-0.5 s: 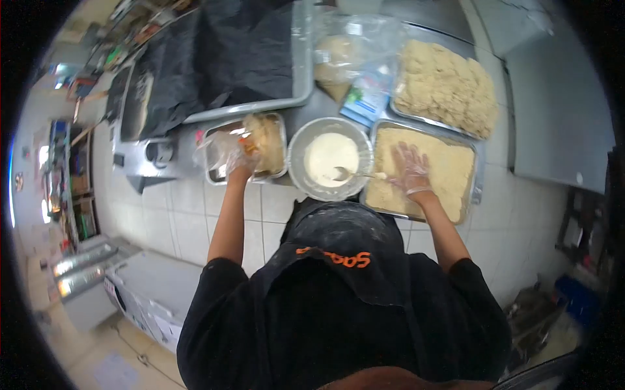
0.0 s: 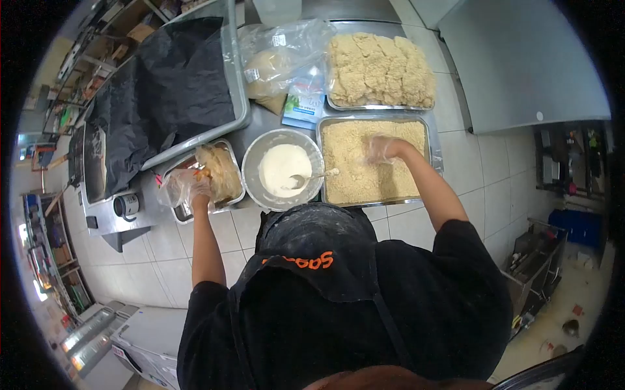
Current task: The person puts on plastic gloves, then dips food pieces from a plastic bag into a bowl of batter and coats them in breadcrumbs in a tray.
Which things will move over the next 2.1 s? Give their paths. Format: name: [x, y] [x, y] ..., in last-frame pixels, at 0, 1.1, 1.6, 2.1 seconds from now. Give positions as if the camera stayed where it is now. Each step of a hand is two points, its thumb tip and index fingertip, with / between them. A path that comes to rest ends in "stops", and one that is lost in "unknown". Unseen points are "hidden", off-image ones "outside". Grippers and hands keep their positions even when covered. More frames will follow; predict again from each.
breadcrumb-coated food piece: [369, 149] [358, 145] [370, 150] [381, 154]
raw orange-tan food piece: [202, 175] [187, 167] [207, 156] [262, 178]
left hand: [208, 181]/[201, 178] [190, 169]/[189, 162] [218, 163]/[218, 162] [248, 160]/[257, 165]
right hand: [369, 163]/[365, 147] [388, 163]/[395, 153] [345, 157]/[359, 128] [378, 149]/[383, 150]

